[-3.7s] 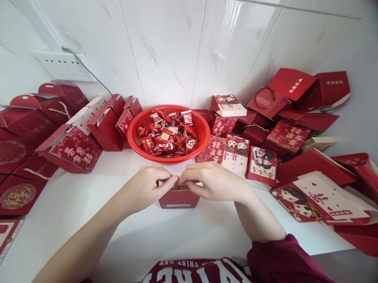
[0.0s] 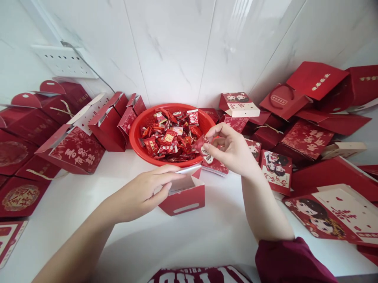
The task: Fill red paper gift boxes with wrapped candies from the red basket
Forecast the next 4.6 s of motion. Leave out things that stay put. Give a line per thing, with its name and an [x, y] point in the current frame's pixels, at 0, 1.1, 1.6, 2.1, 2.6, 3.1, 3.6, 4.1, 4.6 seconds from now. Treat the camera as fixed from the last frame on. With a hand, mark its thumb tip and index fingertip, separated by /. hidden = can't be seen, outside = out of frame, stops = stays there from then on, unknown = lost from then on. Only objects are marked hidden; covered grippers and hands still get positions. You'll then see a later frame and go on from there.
plain red paper gift box: [183, 194] [185, 203] [186, 204] [186, 210] [186, 210] [187, 211] [183, 211] stops
red candy packet with white ends: [193, 117] hidden [184, 109] [165, 156] [184, 149] [193, 121] stops
large red and white candy packet: hidden hidden hidden hidden hidden hidden hidden [169, 137] [177, 130]
left hand: [172, 184]/[193, 174] [177, 191]/[199, 183] [178, 190]/[190, 193] [164, 160]/[168, 157] [172, 170]/[166, 165] [178, 214]/[182, 217] [174, 208]/[173, 216] [174, 207]/[170, 213] [172, 218]/[174, 210]
right hand: [204, 146]/[209, 139] [184, 123]/[187, 119] [186, 115]/[184, 120] [189, 161]/[169, 158] [187, 152]/[189, 148] [168, 148]/[164, 153] [185, 137]/[175, 128] [168, 143]/[171, 130] [178, 130]/[180, 128]

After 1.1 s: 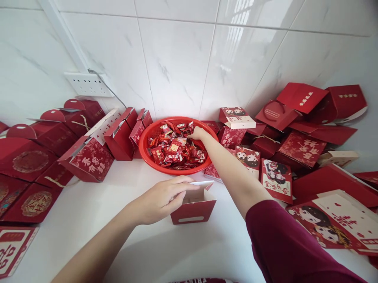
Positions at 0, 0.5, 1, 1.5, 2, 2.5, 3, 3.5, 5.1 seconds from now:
plain red paper gift box: [193, 204] [194, 205] [194, 211] [194, 211] [195, 212] [192, 211] [192, 212] [192, 212] [198, 211]
red candy packet with white ends: hidden [189, 121] [175, 161] [190, 156] [197, 132] stops
large red and white candy packet: hidden hidden hidden hidden hidden hidden [175, 146] [183, 140] hidden
left hand: [185, 193]/[205, 186] [186, 192]/[197, 195] [175, 165]/[176, 163] [181, 174]/[175, 170] [187, 213]/[190, 218] [183, 209]/[182, 217] [184, 207]/[180, 214] [182, 218]/[183, 211] [188, 223]/[195, 198]
right hand: [188, 134]/[190, 130] [191, 127]/[189, 131] [195, 166]/[179, 164] [193, 159]/[194, 156] [175, 156]/[171, 160] [189, 147]/[180, 138] [174, 152]/[177, 140] [184, 140]/[185, 138] [196, 204]/[188, 206]

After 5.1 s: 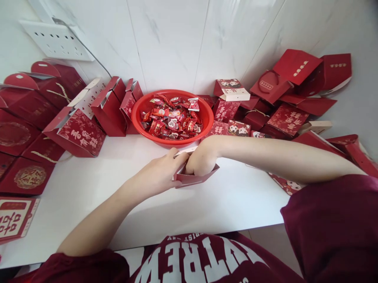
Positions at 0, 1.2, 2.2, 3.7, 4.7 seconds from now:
plain red paper gift box: [193, 171] [194, 165] [185, 159] [182, 156] [191, 161]
dark red wrapped candy: hidden hidden [180, 132] [187, 136] hidden
left hand: [184, 181]/[190, 162] [185, 166]/[177, 173] [175, 169]/[178, 165] [179, 167]/[184, 145] [186, 173]/[194, 164]
right hand: [190, 167]/[184, 168] [183, 141]/[175, 145] [184, 142]/[177, 130] [192, 136]/[196, 133] [190, 138]/[186, 133]

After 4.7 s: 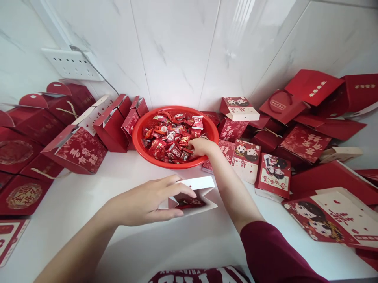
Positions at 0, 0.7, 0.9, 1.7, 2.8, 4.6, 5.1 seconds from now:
plain red paper gift box: [192, 197] [187, 187] [185, 186] [191, 196] [182, 199] [177, 196] [186, 196]
red candy with white round label: [190, 149] [185, 147] [186, 145] [200, 147] [189, 195] hidden hidden
left hand: [184, 217]/[196, 202] [181, 201]/[190, 183] [179, 200]/[188, 181] [184, 218]/[194, 190] [184, 219]/[189, 193] [186, 219]/[198, 188] [184, 211]/[194, 185]
right hand: [194, 157]/[190, 152] [186, 144]/[187, 145] [185, 141]/[191, 143] [207, 148]/[212, 146] [196, 188]/[198, 196] unknown

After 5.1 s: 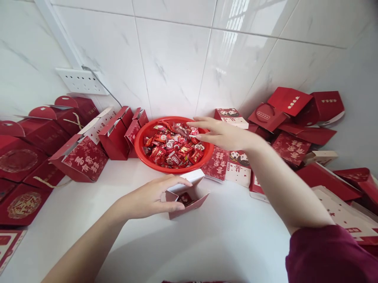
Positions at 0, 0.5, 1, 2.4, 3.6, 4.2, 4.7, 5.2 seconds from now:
plain red paper gift box: [187, 196] [187, 204] [189, 202] [186, 197] [185, 195] [179, 181] [179, 183] [180, 191]
shiny red wrapped candy: hidden [148, 150] [173, 157] [205, 207] hidden hidden hidden hidden
left hand: [186, 208]/[193, 186] [184, 228]/[195, 200] [186, 224]/[195, 197] [186, 206]/[198, 181] [184, 213]/[189, 170] [174, 174]/[177, 163] [176, 176]/[178, 171] [178, 187]/[179, 178]
right hand: [197, 138]/[185, 132] [151, 155]/[146, 154] [177, 162]/[180, 151] [211, 213]/[203, 198] [201, 191]/[191, 190] [190, 174]/[186, 173] [188, 174]/[181, 171] [192, 176]/[185, 181]

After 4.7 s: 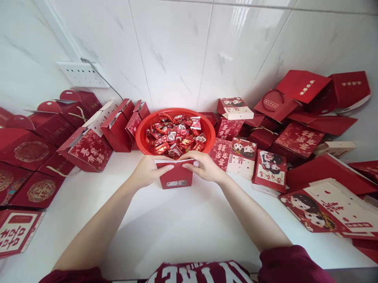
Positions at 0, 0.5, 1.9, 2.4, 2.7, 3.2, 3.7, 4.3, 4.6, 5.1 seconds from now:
plain red paper gift box: [176, 174] [178, 181] [118, 150] [111, 146] stops
red floral paper gift box: [220, 153] [220, 153] [220, 153] [220, 153] [218, 151] [229, 172] [202, 180] [195, 180] [195, 184] [198, 213]
left hand: [174, 167]/[177, 162] [176, 177]/[177, 169] [133, 131]/[116, 118] [185, 156]/[178, 150] [185, 156]/[179, 151] [181, 152]/[182, 150] [186, 180]/[194, 162] [184, 176]/[197, 164] [188, 177]/[198, 172] [193, 196]/[195, 186]
right hand: [185, 165]/[179, 162] [188, 167]/[182, 171] [196, 188]/[187, 183] [271, 148]/[272, 145] [214, 167]/[217, 163] [254, 154]/[247, 156] [211, 181]/[203, 175] [206, 164]/[199, 167] [202, 172]/[196, 175] [202, 169]/[201, 174]

